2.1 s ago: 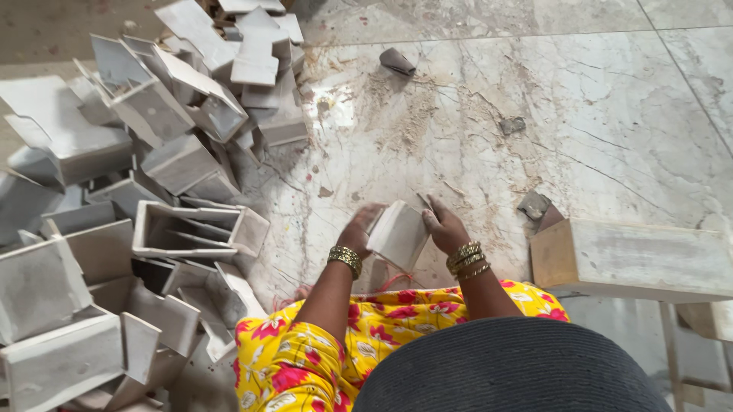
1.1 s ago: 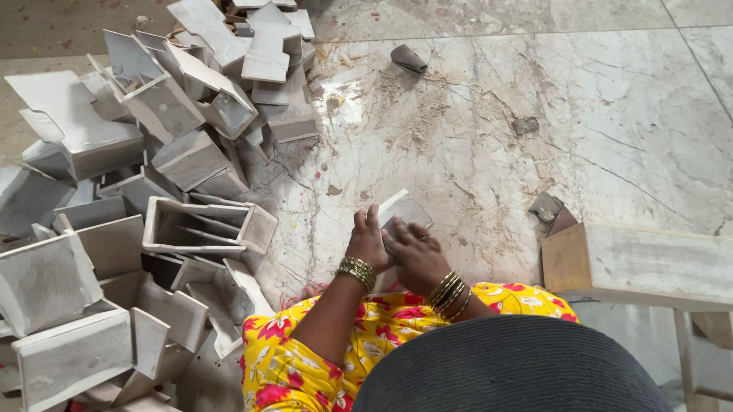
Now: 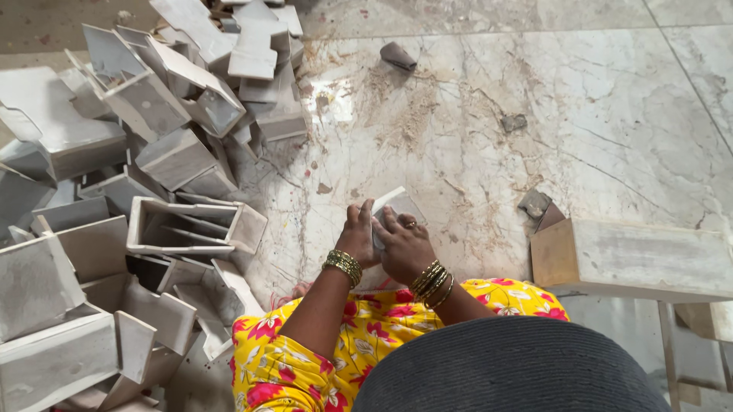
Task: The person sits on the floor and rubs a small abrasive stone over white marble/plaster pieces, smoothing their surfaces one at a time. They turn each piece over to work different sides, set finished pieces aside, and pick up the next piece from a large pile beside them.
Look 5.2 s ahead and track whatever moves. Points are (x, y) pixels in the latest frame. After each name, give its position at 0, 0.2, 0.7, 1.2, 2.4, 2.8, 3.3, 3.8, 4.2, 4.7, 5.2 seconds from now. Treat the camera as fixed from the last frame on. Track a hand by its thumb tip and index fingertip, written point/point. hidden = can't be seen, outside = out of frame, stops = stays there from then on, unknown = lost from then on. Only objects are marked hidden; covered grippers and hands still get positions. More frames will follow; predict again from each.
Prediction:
small white open-sided holder: (395, 214) (387, 215) (408, 213) (405, 210) (398, 205) (397, 202) (391, 207) (377, 205) stops
dark gray sandpaper piece: (381, 222) (403, 202) (387, 221) (392, 215) (420, 201) (416, 203) (416, 206) (398, 216) (402, 208) (389, 210) (390, 214)
left hand: (390, 249)/(368, 198) (396, 246)/(360, 191) (413, 246)/(400, 215) (408, 234)/(392, 212) (405, 240)/(365, 196) (404, 237)/(361, 197) (394, 247)/(355, 192) (388, 230)/(356, 188) (389, 240)/(353, 189) (379, 246)/(351, 195) (375, 245)/(352, 192)
right hand: (381, 242)/(380, 209) (406, 225)/(399, 197) (399, 227)/(394, 203) (407, 228)/(399, 203) (409, 234)/(412, 202) (401, 237)/(419, 204) (423, 229)/(420, 199) (411, 243)/(406, 199) (401, 236)/(402, 194) (402, 238)/(383, 203) (408, 239)/(384, 206)

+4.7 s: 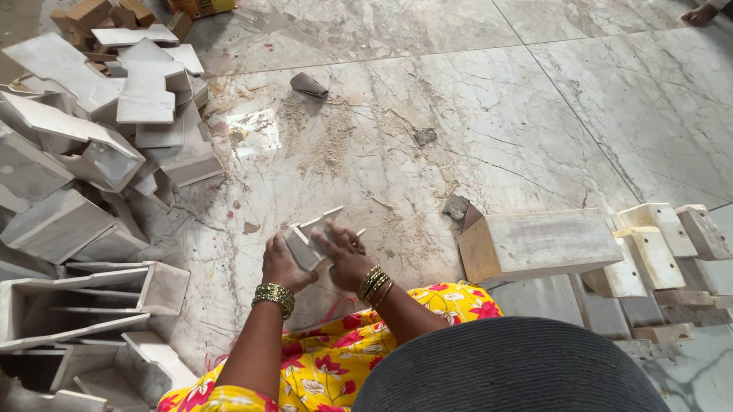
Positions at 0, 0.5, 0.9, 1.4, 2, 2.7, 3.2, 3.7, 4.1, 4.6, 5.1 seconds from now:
small white open-sided holder: (313, 240) (310, 240) (314, 242) (314, 241) (317, 240) (327, 249) (329, 250) (321, 246) (311, 244) (318, 243) (319, 243)
dark gray sandpaper piece: (321, 238) (323, 241) (335, 232) (370, 220) (345, 230) (355, 225) (349, 222) (342, 224) (358, 239) (342, 217) (345, 222)
left hand: (317, 275)/(279, 229) (313, 275)/(280, 226) (310, 275)/(276, 224) (306, 273)/(272, 224) (309, 273)/(278, 224) (311, 277)/(301, 225) (313, 277)/(303, 224) (313, 279)/(290, 226) (300, 272)/(271, 222) (304, 272)/(285, 218) (314, 269)/(290, 218)
right hand: (339, 263)/(314, 231) (345, 263)/(316, 235) (351, 257)/(330, 228) (367, 241)/(356, 216) (358, 245)/(346, 218) (355, 247)/(351, 207) (363, 250)/(341, 211) (347, 247)/(328, 217) (351, 227)/(368, 202) (340, 221)/(336, 209) (355, 230)/(334, 215)

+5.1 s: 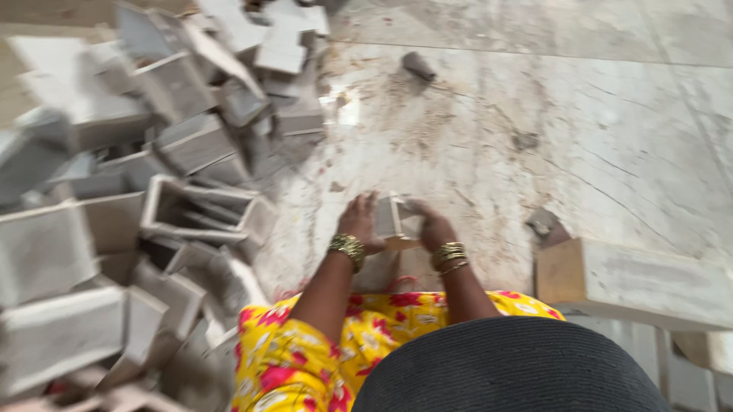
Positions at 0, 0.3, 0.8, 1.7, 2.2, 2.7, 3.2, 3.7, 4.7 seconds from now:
small white open-sided holder: (395, 220) (371, 192) (277, 157) (300, 170) (295, 180) stops
dark gray sandpaper piece: (424, 207) (424, 210) (335, 192) (486, 244) (611, 325) (687, 305) (586, 257) (463, 180) (435, 144)
long whitewashed wooden box: (636, 283) (636, 283) (636, 283) (636, 283) (636, 283) (630, 284) (543, 240) (414, 208) (415, 204)
left hand: (383, 244)/(374, 189) (379, 214)/(331, 179) (305, 178)/(258, 207) (315, 180)/(266, 181) (359, 230)/(327, 188) (418, 258)/(413, 233) (475, 268)/(457, 225) (393, 278)/(378, 250) (419, 261)/(354, 213)
right hand: (431, 217)/(415, 198) (422, 220)/(413, 201) (333, 205)/(327, 186) (490, 256)/(492, 240) (627, 327)/(624, 317) (708, 291)/(703, 291) (593, 248)/(594, 244) (461, 179)/(478, 157) (418, 144)/(423, 123)

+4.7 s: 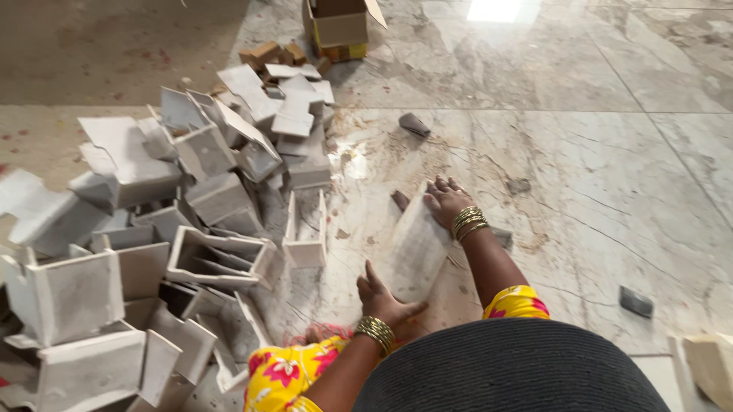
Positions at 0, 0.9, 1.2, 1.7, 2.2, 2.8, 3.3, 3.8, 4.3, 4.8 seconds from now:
dark gray sandpaper piece: (433, 195) (398, 266) (439, 191) (400, 269) (416, 272) (436, 274) (456, 243) (478, 216) (441, 238) (389, 283)
long whitewashed wooden box: (417, 250) (427, 238) (423, 250) (429, 236) (423, 236) (421, 236) (419, 238) stops
left hand: (425, 306)/(361, 261) (436, 313)/(383, 261) (434, 308)/(367, 263) (439, 313)/(370, 268) (425, 306)/(363, 255) (416, 306)/(357, 253) (409, 306)/(356, 249) (399, 306)/(354, 245) (385, 307)/(351, 243) (384, 303)/(352, 242)
right hand: (417, 195)/(421, 176) (415, 273)/(409, 255) (428, 201)/(426, 191) (408, 282)/(403, 269) (427, 287)/(420, 258) (443, 302)/(424, 275) (461, 254)/(448, 234) (479, 226)/(471, 203) (447, 251)/(435, 222) (401, 301)/(380, 291)

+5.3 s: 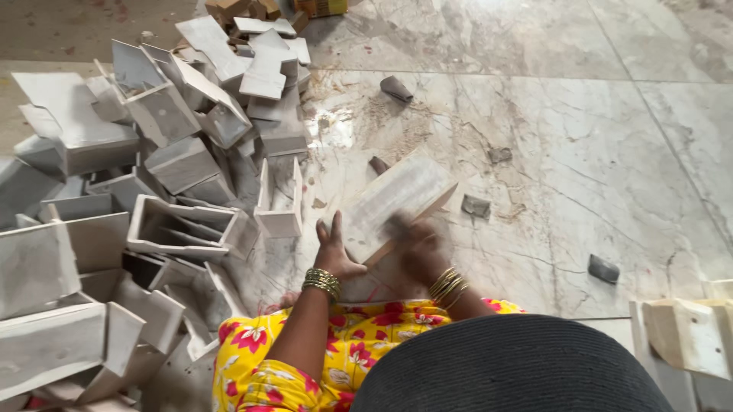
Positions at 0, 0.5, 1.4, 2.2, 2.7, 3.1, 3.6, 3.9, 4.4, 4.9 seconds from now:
dark gray sandpaper piece: (396, 227) (471, 199) (365, 225) (392, 202) (423, 183) (451, 171) (498, 156) (495, 155) (428, 194) (445, 173)
long whitewashed wooden box: (394, 208) (402, 207) (421, 202) (423, 210) (425, 213) (423, 219) (435, 217) (437, 217) (443, 208) (431, 211)
left hand: (366, 272)/(333, 211) (380, 275)/(345, 210) (394, 268)/(381, 227) (409, 274)/(351, 224) (414, 279)/(357, 224) (416, 281)/(364, 222) (421, 283)/(370, 220) (426, 279)/(373, 218) (425, 272)/(375, 215) (423, 271)/(372, 213)
right hand: (410, 249)/(392, 228) (464, 212)/(453, 194) (365, 247)/(360, 224) (392, 217)/(386, 202) (417, 200)/(414, 183) (446, 184)/(448, 170) (484, 160)/(494, 159) (478, 161)/(487, 153) (422, 204)/(424, 192) (437, 171)/(438, 160)

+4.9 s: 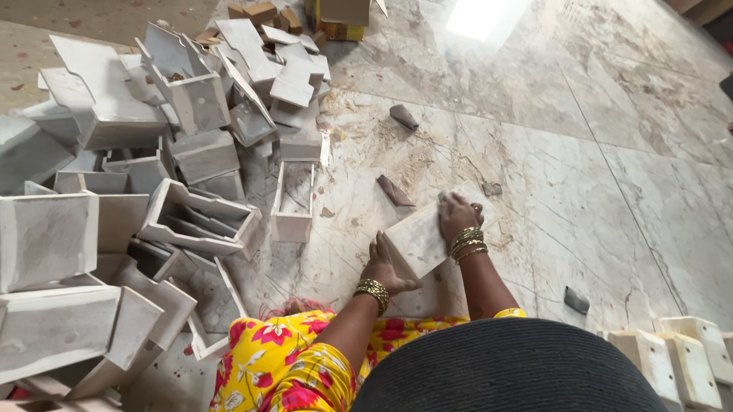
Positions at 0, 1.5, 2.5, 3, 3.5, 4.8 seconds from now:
dark gray sandpaper piece: (448, 200) (492, 192) (381, 255) (441, 242) (479, 242) (387, 256)
left hand: (419, 290)/(374, 230) (414, 298)/(368, 237) (396, 291)/(403, 249) (409, 300)/(367, 244) (412, 300)/(368, 241) (402, 288)/(371, 237)
right hand: (441, 197)/(441, 188) (482, 189)/(487, 190) (372, 304)/(377, 279) (432, 260)/(442, 239) (468, 239)/(481, 223) (392, 281)/(385, 265)

